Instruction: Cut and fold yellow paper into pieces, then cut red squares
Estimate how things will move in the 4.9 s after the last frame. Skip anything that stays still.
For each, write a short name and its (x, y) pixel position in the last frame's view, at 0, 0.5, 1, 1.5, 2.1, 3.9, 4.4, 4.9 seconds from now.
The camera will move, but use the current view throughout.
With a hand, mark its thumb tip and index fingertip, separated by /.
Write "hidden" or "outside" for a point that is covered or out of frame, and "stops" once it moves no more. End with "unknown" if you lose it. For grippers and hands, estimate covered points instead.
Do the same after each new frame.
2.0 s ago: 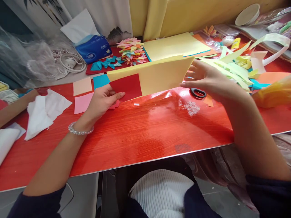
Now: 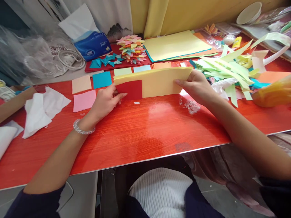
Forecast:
black-handled scissors: (198, 94) (198, 94) (198, 94) (198, 94) (198, 94) (198, 94) (193, 90) (189, 87)
red paper square: (130, 90) (131, 91) (135, 94) (136, 94) (136, 93) (135, 89) (122, 76) (120, 72)
long yellow paper strip: (156, 82) (157, 82) (162, 83) (164, 82) (164, 81) (163, 78) (153, 58) (152, 48)
left hand: (127, 95)/(123, 94) (128, 96)/(126, 92) (132, 98)/(123, 100) (133, 100)/(123, 103) (132, 99)/(123, 101) (132, 95)/(125, 98) (121, 84)/(117, 83) (118, 81)/(114, 76)
right hand: (174, 81)/(170, 74) (178, 81)/(172, 74) (183, 81)/(177, 77) (185, 80)/(190, 82) (185, 80)/(184, 79) unknown

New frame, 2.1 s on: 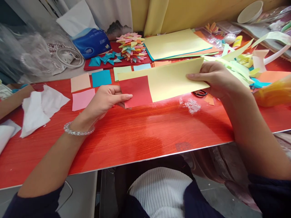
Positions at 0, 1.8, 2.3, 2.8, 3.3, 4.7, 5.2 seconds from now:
black-handled scissors: (200, 93) (200, 93) (194, 89) (190, 86) (172, 94) (165, 98) (164, 99)
red paper square: (136, 91) (135, 88) (122, 74) (120, 70) (111, 58) (133, 72) (133, 73)
long yellow paper strip: (165, 80) (164, 77) (155, 56) (153, 45) (147, 13) (182, 36) (181, 37)
left hand: (133, 97)/(123, 100) (132, 94)/(125, 97) (121, 82)/(117, 81) (118, 79)/(114, 74) (112, 73)/(109, 65) (130, 85)/(128, 81) (130, 86)/(128, 81)

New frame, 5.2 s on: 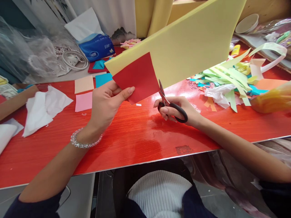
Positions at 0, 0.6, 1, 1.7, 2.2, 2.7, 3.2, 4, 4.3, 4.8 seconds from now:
red paper square: (137, 78) (137, 78) (137, 77) (137, 78) (140, 83) (142, 86) (141, 86) (141, 85) (141, 86) (145, 91)
long yellow paper strip: (184, 47) (184, 48) (186, 47) (184, 47) (182, 56) (182, 59) (179, 60) (176, 62) (161, 73) (163, 79)
left hand: (134, 90)/(132, 85) (134, 89)/(133, 85) (135, 89)/(130, 92) (135, 89)/(127, 95) (138, 92)/(129, 99) (139, 94)/(123, 103) (139, 94)/(124, 103) (139, 94)/(127, 102) (139, 95)/(129, 102) (142, 99)/(134, 105)
right hand: (158, 110)/(157, 110) (157, 110)/(160, 113) (157, 110)/(164, 116) (156, 109)/(167, 117) (157, 104)/(160, 113) (158, 107)/(160, 112) (158, 106)/(161, 113) (157, 107)/(164, 114) (157, 106)/(163, 114) (158, 105)/(166, 117)

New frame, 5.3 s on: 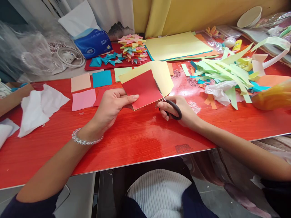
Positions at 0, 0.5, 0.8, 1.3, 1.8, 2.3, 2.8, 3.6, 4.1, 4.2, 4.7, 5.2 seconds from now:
black-handled scissors: (165, 102) (165, 102) (164, 102) (168, 104) (169, 104) (168, 104) (175, 108) (164, 106) (163, 101) (162, 100) (160, 98) (160, 98)
red paper square: (143, 90) (143, 90) (143, 90) (144, 91) (145, 93) (137, 87) (135, 89) (138, 94) stops
long yellow paper strip: (162, 76) (163, 75) (163, 76) (163, 75) (165, 77) (160, 80) (159, 84) (162, 87) (163, 83) (164, 82) (165, 79) (166, 77)
left hand: (140, 97)/(131, 103) (140, 97)/(130, 104) (140, 96)/(130, 104) (142, 98)/(131, 105) (142, 100)/(131, 106) (135, 95)/(123, 99) (132, 96)/(121, 100) (136, 101)/(124, 104) (137, 101)/(128, 105) stops
right hand: (156, 103)/(161, 112) (155, 103)/(163, 114) (154, 104)/(166, 116) (158, 98)/(164, 117) (161, 99)/(164, 116) (168, 103)/(161, 120) (186, 111)/(167, 124) (166, 91)/(158, 123) (161, 85)/(154, 118) (160, 85)/(152, 117) (151, 93)/(154, 115) (151, 94)/(156, 114)

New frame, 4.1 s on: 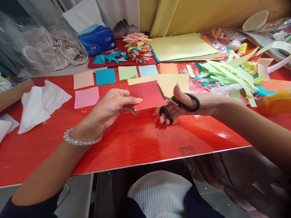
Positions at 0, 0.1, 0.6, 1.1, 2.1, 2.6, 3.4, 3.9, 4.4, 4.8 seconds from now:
black-handled scissors: (172, 102) (170, 101) (167, 99) (168, 99) (168, 99) (167, 99) (169, 98) (168, 98) (169, 96) (173, 94)
red paper square: (147, 95) (148, 96) (146, 95) (147, 94) (147, 95) (147, 94) (150, 97) (151, 98) (152, 101) (150, 120)
long yellow paper strip: (172, 83) (173, 83) (174, 80) (176, 78) (176, 78) (176, 80) (179, 81) (181, 82) (184, 90) (184, 90)
small yellow paper piece: hidden hidden hidden hidden hidden hidden hidden hidden (148, 84) (155, 103)
left hand: (144, 101)/(134, 105) (145, 102)/(136, 106) (144, 101)/(134, 105) (146, 101)/(136, 105) (146, 102)/(137, 105) (146, 102)/(136, 105) (149, 103)/(141, 107) (150, 104)/(144, 108) (149, 106)/(139, 109) (145, 121)/(134, 122)
right hand: (172, 85)/(160, 119) (170, 86)/(159, 118) (160, 93)/(160, 115) (160, 94)/(162, 115) (160, 95)/(161, 115) (161, 95)/(162, 116) (164, 93)/(164, 115) (161, 94)/(166, 112) (163, 93)/(171, 109) (162, 106)/(163, 101)

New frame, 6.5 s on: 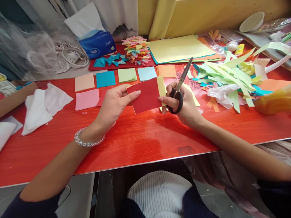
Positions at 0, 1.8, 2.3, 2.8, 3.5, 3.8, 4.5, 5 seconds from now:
black-handled scissors: (178, 90) (161, 105) stops
red paper square: (145, 96) (128, 77) (132, 81) (132, 81) (131, 81) (131, 81) (132, 84) (137, 89)
small yellow paper piece: (161, 90) (145, 68) (151, 72) (150, 73) (149, 72) (148, 72) (148, 75) (152, 79)
left hand: (145, 92)/(143, 93) (137, 87)/(122, 100) (140, 91)/(121, 105) (139, 91)/(126, 105) (141, 89)/(130, 102) (140, 90)/(131, 100) (141, 89)/(134, 102) (144, 95)/(138, 105)
right hand: (159, 96)/(170, 94) (152, 113)/(150, 109) (152, 112)/(151, 110) (153, 110)/(155, 114) (152, 108)/(159, 116) (152, 109)/(160, 116) (151, 109)/(160, 118) (152, 105)/(155, 115)

